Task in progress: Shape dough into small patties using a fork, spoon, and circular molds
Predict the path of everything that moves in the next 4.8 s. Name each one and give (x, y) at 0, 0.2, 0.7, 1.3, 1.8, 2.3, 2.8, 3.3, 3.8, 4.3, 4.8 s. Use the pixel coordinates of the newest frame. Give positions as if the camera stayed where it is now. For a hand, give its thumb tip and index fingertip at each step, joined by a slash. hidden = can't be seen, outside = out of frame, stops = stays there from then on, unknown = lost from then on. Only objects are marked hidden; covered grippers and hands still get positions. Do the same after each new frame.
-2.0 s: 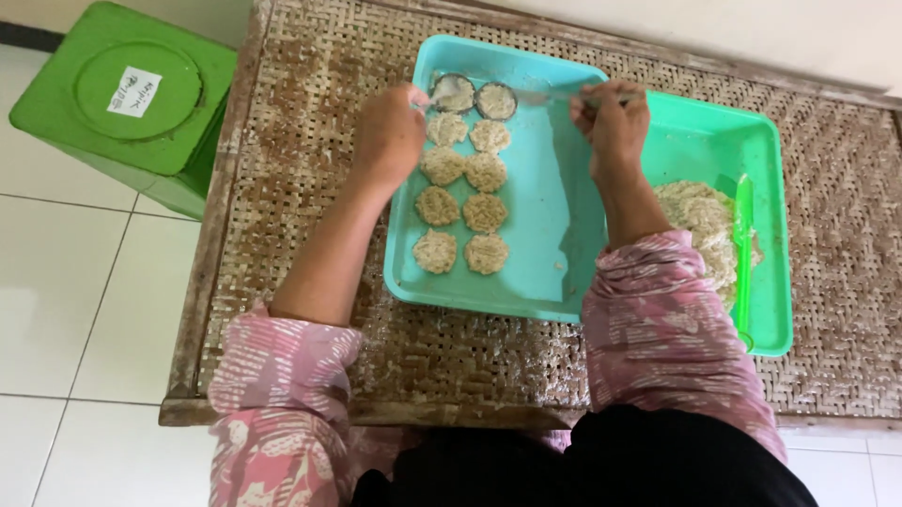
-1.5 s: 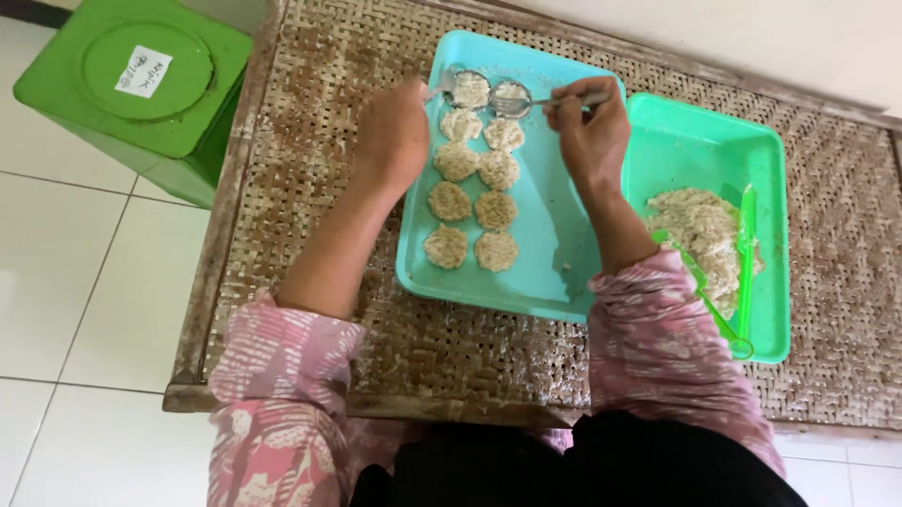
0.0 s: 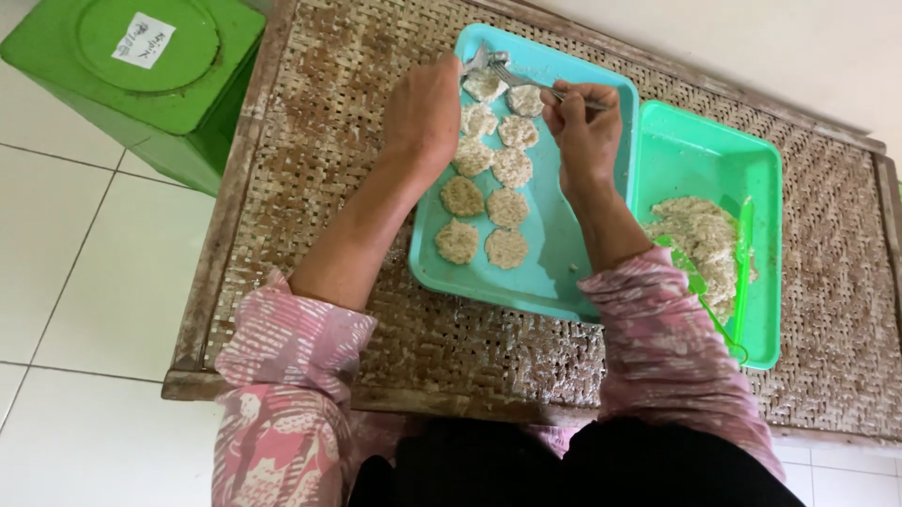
metal fork: (467, 66) (467, 64) (512, 91) (498, 298) (510, 301) (498, 305) (504, 205) (531, 83) (523, 75) stops
metal fork: (544, 89) (543, 81) (655, 104) (610, 294) (632, 303) (616, 311) (662, 217) (617, 135) (612, 132) (614, 131) (609, 124)
metal ring mold: (492, 61) (493, 54) (532, 156) (578, 274) (560, 281) (549, 289) (556, 264) stops
metal ring mold: (526, 100) (526, 100) (526, 100) (526, 100) (526, 100) (526, 100) (526, 100) (526, 100) (526, 100) (526, 100) (545, 92)
left hand: (448, 88)/(452, 82) (447, 87)/(452, 79) (506, 104)/(514, 88) (474, 326)/(485, 298) (484, 326)/(498, 301) (472, 333)/(483, 304) (477, 216)/(483, 210) (509, 104)/(509, 96) (502, 102)/(503, 95) (497, 96)/(498, 96) (498, 91)/(498, 95)
right hand: (569, 95)/(579, 92) (573, 95)/(573, 83) (676, 108)/(665, 99) (635, 304)/(626, 302) (660, 328)/(648, 322) (636, 331)/(629, 326) (694, 222)/(687, 227) (640, 135)/(641, 134) (638, 138)/(642, 132) (646, 137)/(653, 133) (629, 130)/(638, 124)

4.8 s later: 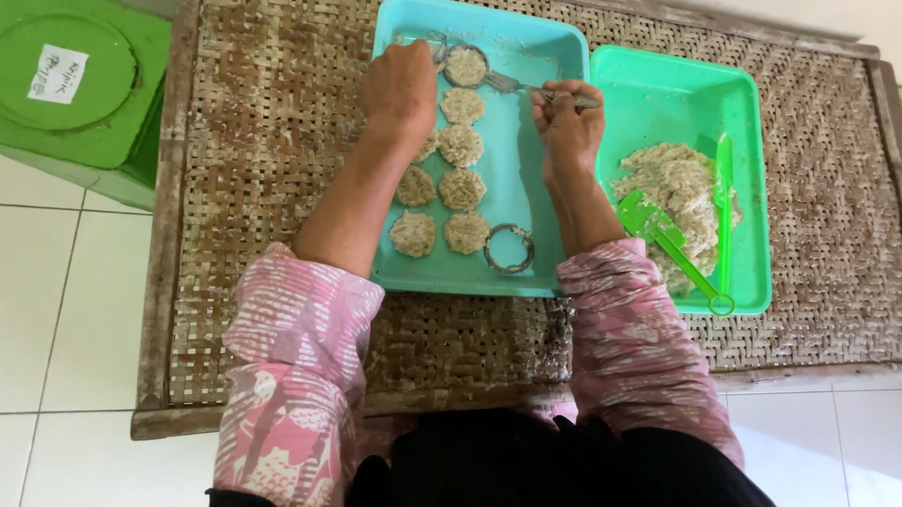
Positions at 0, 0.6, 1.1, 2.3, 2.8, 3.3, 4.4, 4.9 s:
metal fork: (435, 56) (415, 35) (396, 70) (453, 222) (557, 242) (524, 230) (498, 255) (504, 260)
metal fork: (540, 90) (505, 77) (575, 69) (554, 218) (532, 241) (482, 246) (452, 265) (455, 268)
metal ring mold: (465, 66) (444, 51) (494, 59) (517, 198) (505, 210) stops
green plastic spatula: (672, 246) (672, 246) (672, 246) (672, 246) (672, 246) (672, 246) (691, 250) (658, 255)
left hand: (416, 73)/(419, 76) (392, 52)/(398, 53) (392, 90)/(402, 56) (433, 250)/(439, 223) (504, 265)/(527, 280) (500, 262)/(511, 270) (474, 286)/(485, 277) (473, 292)/(483, 282)
right hand: (562, 93)/(569, 85) (545, 86)/(538, 79) (617, 87)/(605, 77) (571, 228)/(564, 227) (545, 296)/(529, 276) (567, 312)/(562, 291) (709, 283)/(703, 250) (664, 278)/(660, 255)

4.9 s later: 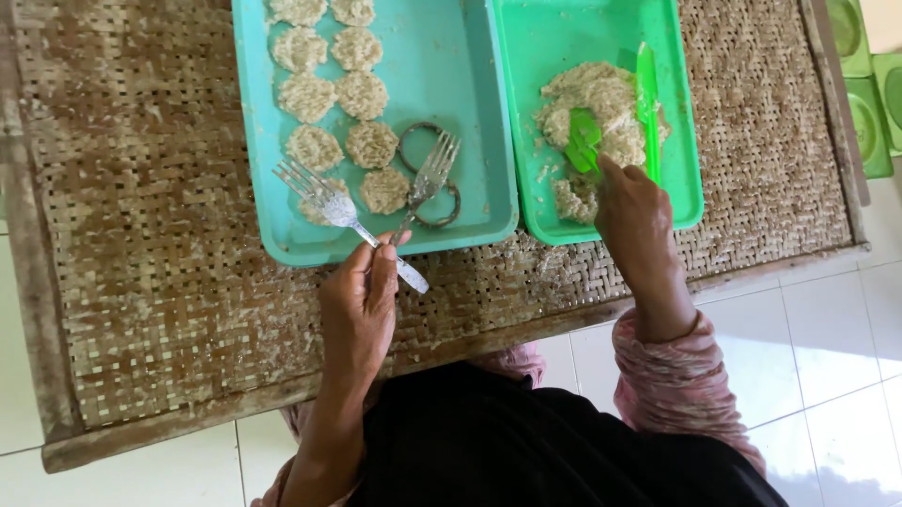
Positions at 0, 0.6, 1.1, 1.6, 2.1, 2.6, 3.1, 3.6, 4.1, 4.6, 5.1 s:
metal fork: (413, 210) (370, 197) (360, 219) (365, 233) (375, 237) (376, 235) (384, 233) (380, 237) (386, 237) (392, 236) (401, 229)
metal fork: (359, 230) (321, 221) (317, 229) (328, 234) (342, 231) (344, 227) (356, 224) (351, 224) (358, 225) (368, 220) (366, 219)
green plastic spatula: (595, 161) (593, 149) (472, 198) (467, 203) (460, 198) (487, 195) (468, 207) (467, 212) (489, 200) (478, 212) (666, 218)
small lump of dough: (560, 124) (540, 106) (416, 194) stops
left hand: (382, 255)/(397, 236) (341, 240)/(351, 222) (334, 252)/(352, 246) (342, 263)/(354, 267) (355, 263)/(362, 266) (354, 259)/(364, 268) (362, 258)/(371, 270) (356, 258)/(364, 270) (361, 258)/(369, 276) (370, 257)/(376, 273) (381, 263)/(375, 273)
right hand: (602, 186)/(597, 160) (618, 181)/(604, 146) (513, 217)/(488, 202) (512, 218)/(484, 205) (501, 215)/(473, 201) (526, 216)/(499, 196) (499, 224)/(476, 211) (500, 223)/(477, 216) (522, 216)/(499, 198) (516, 229)/(488, 215) (692, 238)/(688, 210)

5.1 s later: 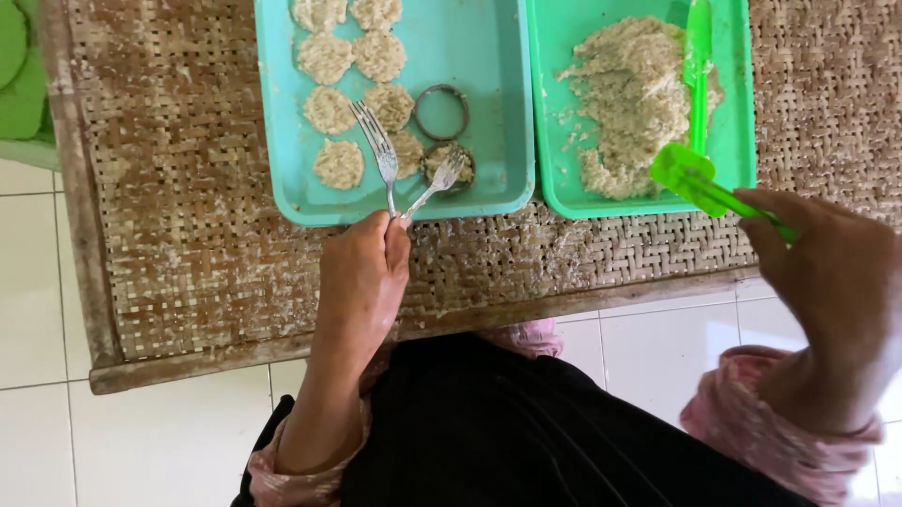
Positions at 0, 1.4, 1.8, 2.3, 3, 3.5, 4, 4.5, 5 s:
metal fork: (424, 197) (419, 196) (402, 193) (373, 135) (399, 135) (395, 125) (406, 126) (379, 120) (376, 121)
metal fork: (389, 186) (381, 188) (361, 189) (325, 135) (366, 122) (355, 121) (377, 112) (335, 114) (330, 125)
green plastic spatula: (724, 199) (626, 169) (632, 133) (522, 121) (496, 123) (496, 119) (500, 115) (501, 114) (612, 127)
small lump of dough: hidden (567, 136) (573, 75) (454, 84) (435, 96) (441, 92) (434, 93) stops
left hand: (402, 231)/(396, 241) (396, 234)/(394, 237) (378, 232)/(382, 227) (346, 178)/(359, 185) (377, 160)/(383, 190) (367, 149)/(380, 186) (391, 148)/(389, 182) (352, 141)/(368, 173) (355, 165)/(358, 195)
right hand: (754, 223)/(753, 190) (640, 176)/(632, 161) (641, 148)/(633, 115) (556, 133)/(528, 115) (523, 131)/(503, 122) (525, 127)/(504, 114) (532, 125)/(509, 111) (539, 124)/(514, 110) (651, 155)/(642, 135)

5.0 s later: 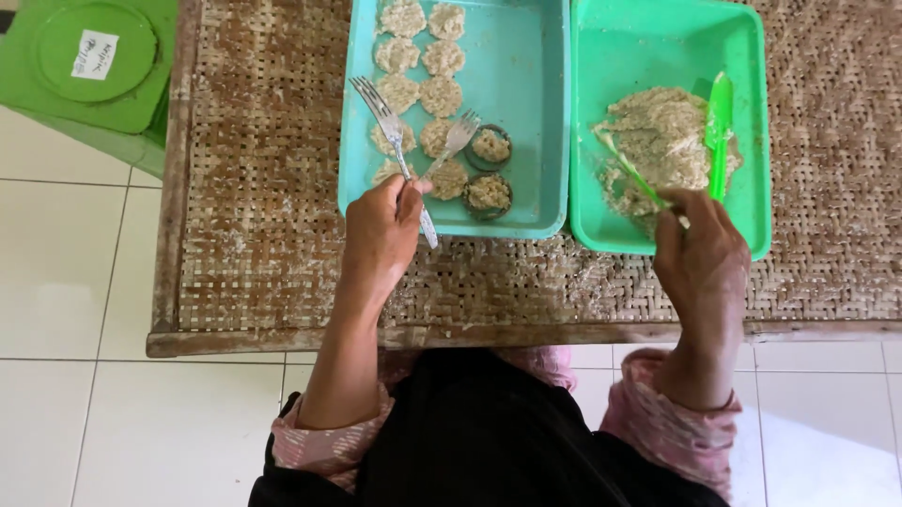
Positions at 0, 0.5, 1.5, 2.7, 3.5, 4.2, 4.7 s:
metal fork: (440, 161) (496, 137) (456, 169) (441, 161) (450, 159) (447, 164) (419, 164)
metal fork: (402, 159) (439, 155) (575, 152) (541, 145) (556, 146) (547, 148) (534, 141)
green plastic spatula: (643, 184) (632, 210) stops
left hand: (416, 194)/(414, 220) (461, 182)/(474, 178) (435, 191)/(441, 175) (427, 180)/(434, 168) (441, 177)/(447, 169) (433, 181)/(439, 168) (408, 183)/(418, 169)
right hand: (675, 214)/(667, 197) (498, 249)/(494, 211) (657, 164)/(663, 158) (556, 147)/(550, 144) (579, 148)/(576, 147) (572, 150)/(563, 147) (548, 144)/(542, 140)

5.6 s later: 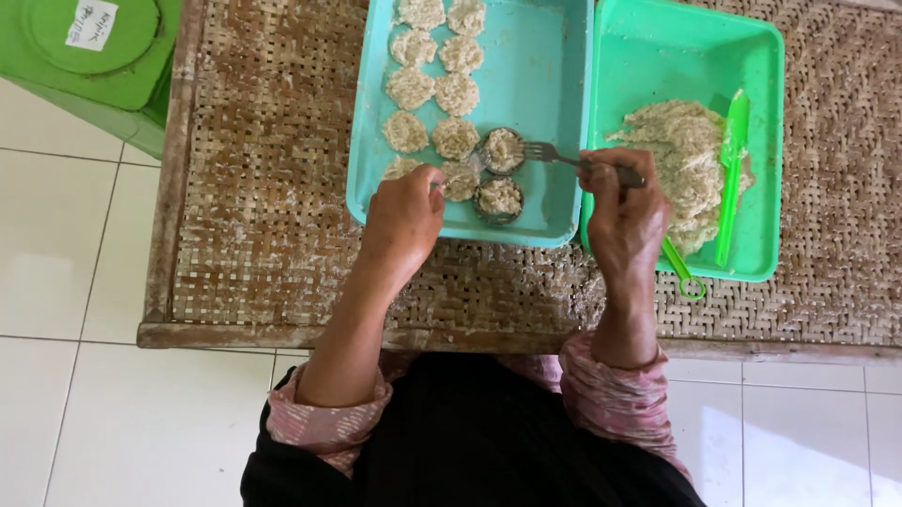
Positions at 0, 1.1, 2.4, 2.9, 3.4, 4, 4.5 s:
metal fork: (445, 180) (453, 175) (450, 173) (448, 177) (451, 221) (462, 239) (467, 237)
metal fork: (578, 163) (567, 164) (570, 157) (579, 166) (565, 196) (582, 221) (578, 225)
left hand: (435, 194)/(441, 182) (442, 190)/(451, 178) (438, 184)/(446, 173) (436, 192)/(443, 179) (435, 238)/(440, 222) (444, 256)/(452, 239) (449, 254)/(453, 237)
right hand: (605, 165)/(594, 161) (600, 161)/(593, 161) (603, 152)/(595, 155) (608, 161)/(601, 160) (600, 189)/(594, 188) (610, 211)/(601, 210) (604, 222)/(594, 219)

